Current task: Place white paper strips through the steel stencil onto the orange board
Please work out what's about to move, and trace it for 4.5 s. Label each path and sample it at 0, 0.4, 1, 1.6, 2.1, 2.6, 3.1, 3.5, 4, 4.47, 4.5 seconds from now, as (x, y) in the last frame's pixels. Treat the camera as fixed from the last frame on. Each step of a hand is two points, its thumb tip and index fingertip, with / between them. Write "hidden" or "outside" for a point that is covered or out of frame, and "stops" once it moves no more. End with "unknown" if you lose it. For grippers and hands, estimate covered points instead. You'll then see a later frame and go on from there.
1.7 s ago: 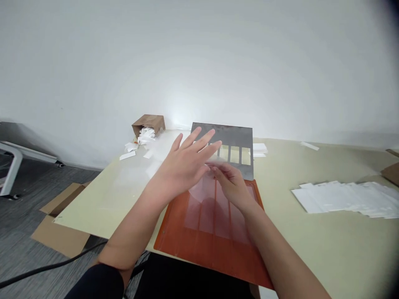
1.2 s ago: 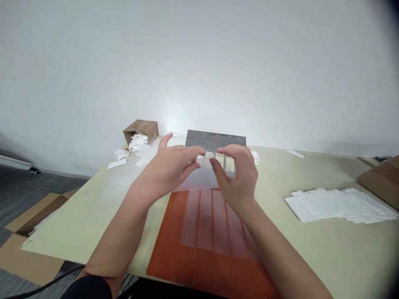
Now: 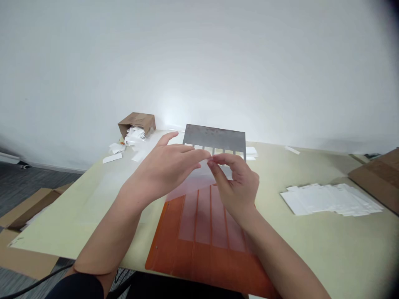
frosted translucent sheet: (193, 180) (196, 173) (197, 175) (201, 172) (201, 172) (197, 176) (182, 191) (181, 190) (179, 185) (189, 193) (190, 195)
clear plastic backing film: hidden hidden hidden hidden hidden hidden (179, 180) (172, 179) (160, 174) (155, 166) (155, 166)
left hand: (194, 158)/(204, 161) (193, 158)/(203, 164) (194, 159)/(203, 164) (198, 159)/(206, 165) (197, 158)/(205, 165) (197, 160)/(206, 163) (187, 166)/(196, 166) (170, 163)/(190, 164) (156, 151)/(172, 151) (155, 146)/(166, 143) (156, 146)/(166, 142)
right hand: (214, 161)/(211, 162) (212, 163)/(212, 164) (212, 163)/(210, 163) (213, 163)/(213, 162) (212, 165)/(213, 165) (211, 163)/(207, 165) (201, 168)/(196, 171) (195, 173)/(192, 177) (187, 187)/(182, 192) (184, 210)/(183, 214) (184, 212)/(182, 217)

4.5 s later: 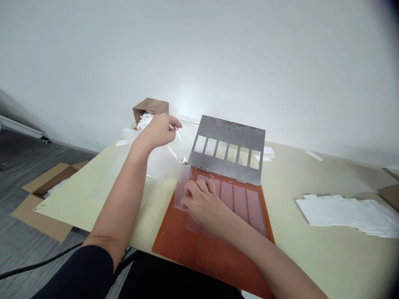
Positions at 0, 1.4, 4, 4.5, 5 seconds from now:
frosted translucent sheet: (199, 188) (215, 203) (217, 208) (216, 211) (216, 211)
clear plastic backing film: (165, 154) (165, 137) (179, 137) stops
left hand: (170, 134)/(181, 131) (157, 114)/(165, 101) (125, 134)/(113, 129) (125, 134)/(114, 128) (127, 132)/(117, 128)
right hand: (192, 204)/(190, 208) (176, 233)/(183, 223) (190, 206)/(198, 202) (212, 208)/(221, 210) (219, 202)/(226, 206)

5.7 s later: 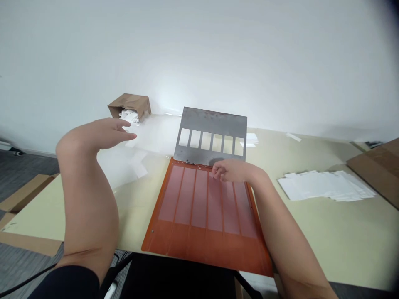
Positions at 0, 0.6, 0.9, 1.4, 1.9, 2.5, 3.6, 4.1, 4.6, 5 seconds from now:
slotted steel stencil: (211, 139) (211, 139) (211, 139) (213, 136) (215, 135) (220, 133) (224, 164) (218, 198) (211, 197) (206, 198)
left hand: (133, 135)/(128, 127) (170, 136)/(168, 124) (182, 138)/(179, 127) (184, 134)/(180, 128) (183, 132)/(181, 126) (185, 123)/(179, 127) (191, 152)/(192, 104) (167, 187)/(210, 166) (159, 208)/(198, 186) (164, 216)/(197, 199)
right hand: (229, 182)/(215, 178) (248, 145)/(250, 138) (242, 144)/(246, 138) (248, 136)/(249, 139) (249, 134)/(254, 137) (252, 131)/(260, 139) (284, 186)/(268, 160) unknown

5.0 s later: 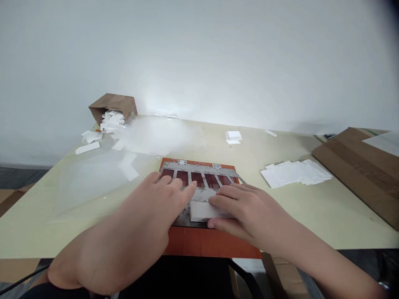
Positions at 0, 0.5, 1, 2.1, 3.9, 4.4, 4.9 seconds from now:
slotted steel stencil: (201, 193) (200, 196) (199, 206) (202, 202) stops
left hand: (163, 214)/(192, 195) (173, 221)/(194, 202) (165, 188)/(172, 159) unknown
right hand: (209, 220)/(213, 209) (203, 227)/(216, 214) (195, 245)/(209, 228) (196, 242)/(205, 226) (223, 133)/(233, 133) unknown

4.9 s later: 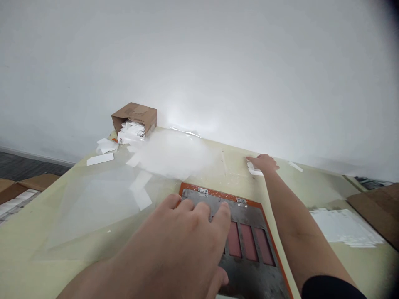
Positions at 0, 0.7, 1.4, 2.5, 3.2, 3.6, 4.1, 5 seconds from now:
small stack of white paper strips: (254, 164) (236, 180) (236, 195) (233, 201) stops
white paper strip: hidden hidden hidden hidden (296, 270) (321, 276) (314, 283) (312, 284)
left hand: (216, 263)/(222, 231) (238, 181)/(230, 180) (237, 203)/(234, 194) (231, 198)/(237, 195) (237, 202)/(237, 197) (231, 198)/(234, 196) stops
right hand: (245, 156)/(256, 158) (229, 187)/(237, 174) (241, 200)/(241, 187) (241, 205)/(237, 195) (243, 210)/(239, 210) (270, 213)/(266, 210) (273, 232)/(271, 229) (272, 233)/(269, 230)

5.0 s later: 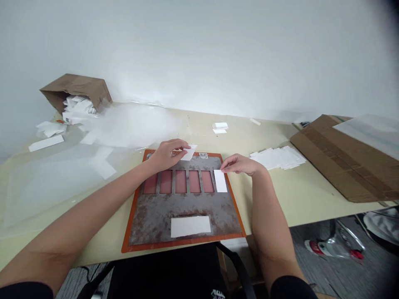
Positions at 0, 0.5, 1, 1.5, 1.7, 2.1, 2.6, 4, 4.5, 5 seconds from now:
white paper strip: hidden hidden hidden hidden (192, 160) (208, 179) stops
white paper strip: hidden hidden hidden hidden hidden hidden hidden hidden (192, 159) (198, 181)
right hand: (222, 172)/(222, 171) (215, 156)/(215, 154) (197, 161)/(193, 149) (197, 161)/(194, 159) (200, 161)/(198, 162) (211, 171)/(210, 170) (211, 172)/(210, 171) (201, 159)/(195, 150) (199, 160)/(196, 160) (199, 170)/(200, 170)

